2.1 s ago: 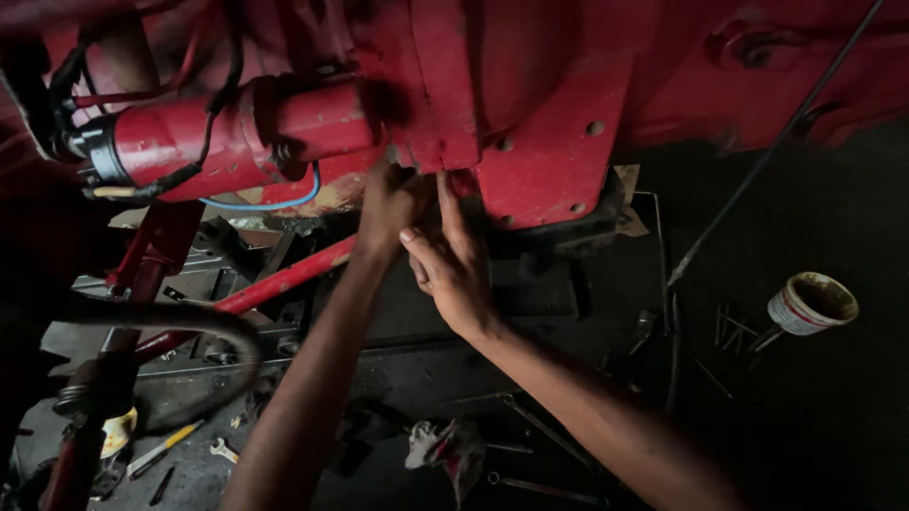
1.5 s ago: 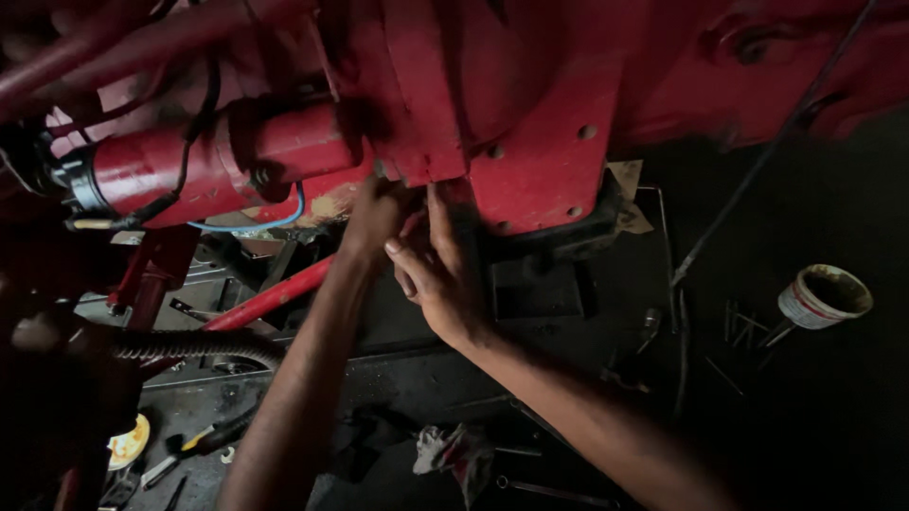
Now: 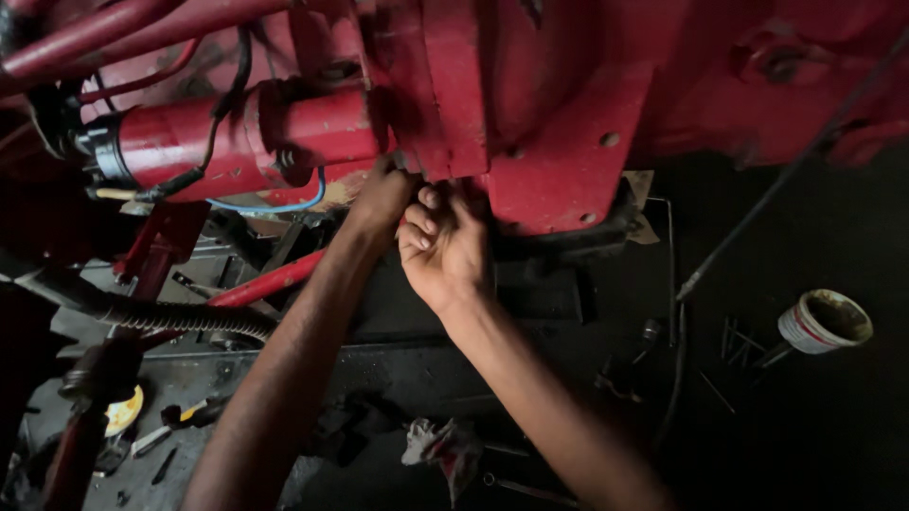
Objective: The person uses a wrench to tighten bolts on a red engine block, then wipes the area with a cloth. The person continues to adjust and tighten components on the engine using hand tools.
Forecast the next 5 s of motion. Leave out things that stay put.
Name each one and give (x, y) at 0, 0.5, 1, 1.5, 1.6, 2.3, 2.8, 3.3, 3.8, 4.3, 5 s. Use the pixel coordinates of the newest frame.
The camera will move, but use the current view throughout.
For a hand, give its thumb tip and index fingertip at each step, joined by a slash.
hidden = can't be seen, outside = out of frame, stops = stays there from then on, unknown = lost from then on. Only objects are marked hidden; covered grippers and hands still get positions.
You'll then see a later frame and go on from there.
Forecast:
left hand: (421, 166)/(435, 169) (423, 172)/(431, 175) (429, 164)/(440, 173) (441, 174)/(435, 179) (446, 174)/(439, 179) (464, 162)/(463, 162) (466, 162)/(462, 163) (467, 160)/(468, 175) (466, 165)/(465, 166) (458, 147)/(476, 174) (469, 165)/(457, 161)
right hand: (458, 186)/(448, 189) (455, 190)/(449, 201) (462, 191)/(458, 208) (470, 182)/(450, 200) (477, 182)/(450, 214) (480, 175)/(470, 161) (485, 178)/(484, 160) (486, 175)/(484, 158) (483, 172)/(476, 170) (503, 173)/(484, 169) (479, 171)/(481, 173)

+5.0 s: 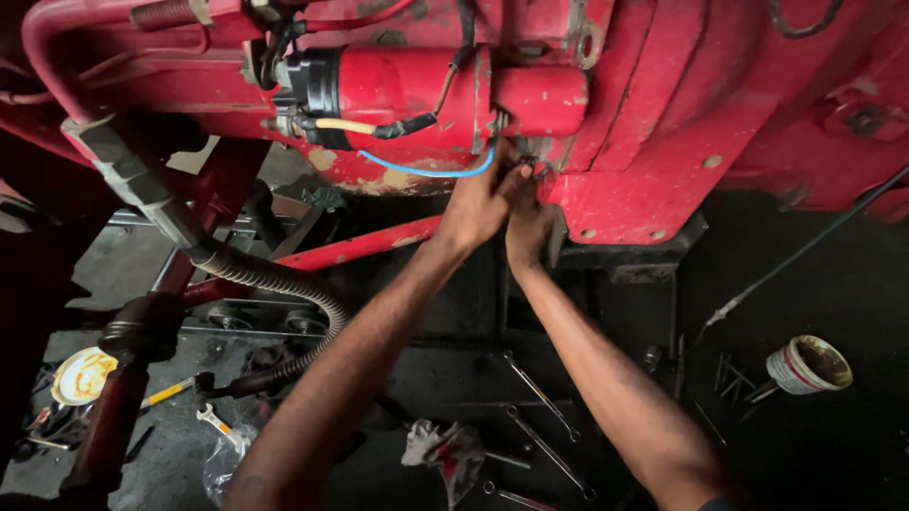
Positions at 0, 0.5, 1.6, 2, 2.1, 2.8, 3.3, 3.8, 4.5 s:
left hand: (527, 169)/(514, 164) (526, 177)/(517, 156) (516, 156)/(520, 167) (527, 164)/(519, 171) (527, 164)/(518, 170) (523, 152)/(521, 172) (522, 152)/(518, 147) (501, 151)/(497, 141) (482, 177)/(489, 163)
right hand: (524, 177)/(522, 180) (532, 178)/(524, 180) (523, 185)/(514, 177) (527, 184)/(513, 165) (526, 180)/(512, 158) (536, 166)/(517, 173) (538, 172)/(515, 160) (520, 171)/(516, 155) (482, 282)/(480, 284)

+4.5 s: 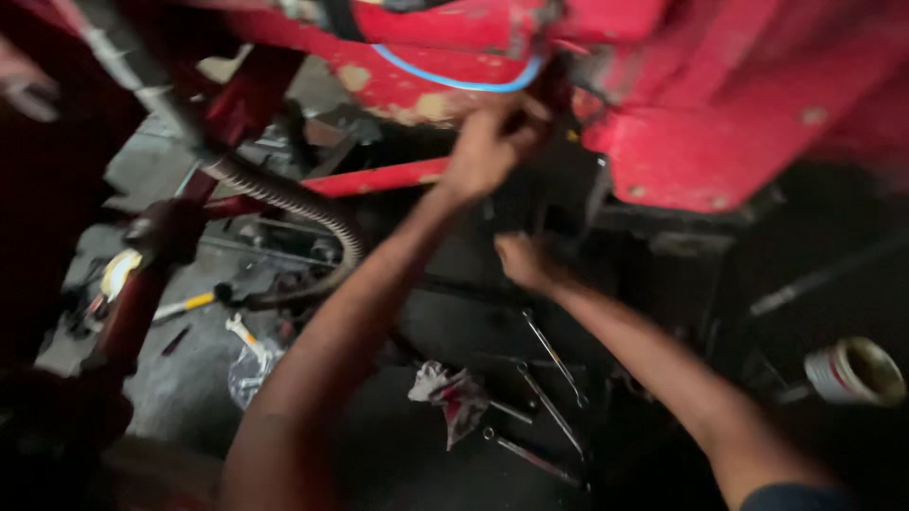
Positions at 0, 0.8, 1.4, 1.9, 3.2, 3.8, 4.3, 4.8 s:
white rag with red stains: (449, 395) (449, 395) (449, 395) (449, 395) (449, 395) (496, 360) (512, 303) (485, 337)
left hand: (530, 129)/(541, 115) (460, 225)/(459, 207) (455, 240)/(451, 226) (498, 285)/(494, 268) (518, 284)/(516, 275) (533, 260)/(525, 259) (530, 247)/(543, 253) (536, 125)/(551, 126)
right hand: (504, 246)/(501, 248) (461, 221)/(465, 216) (446, 243)/(444, 225) (510, 249)/(499, 246) (506, 364)/(501, 340) (513, 304)/(508, 324) (519, 262)/(515, 262) (531, 230)/(532, 205)

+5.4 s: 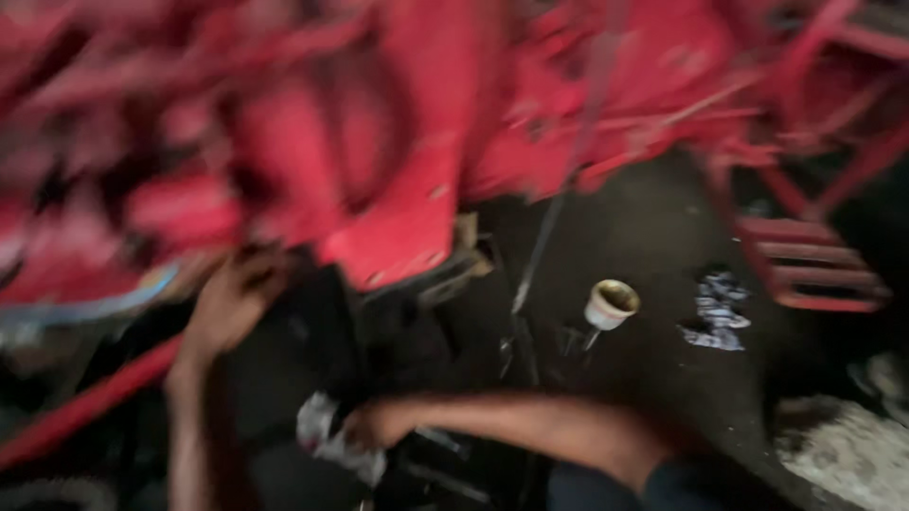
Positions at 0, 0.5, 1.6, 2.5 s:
left hand: (282, 284)/(292, 270) (361, 224)/(369, 209) (397, 262)/(401, 248) (371, 9)/outside
right hand: (357, 452)/(348, 443) (416, 390)/(409, 382) (616, 270)/(606, 271) (477, 233)/(475, 210)

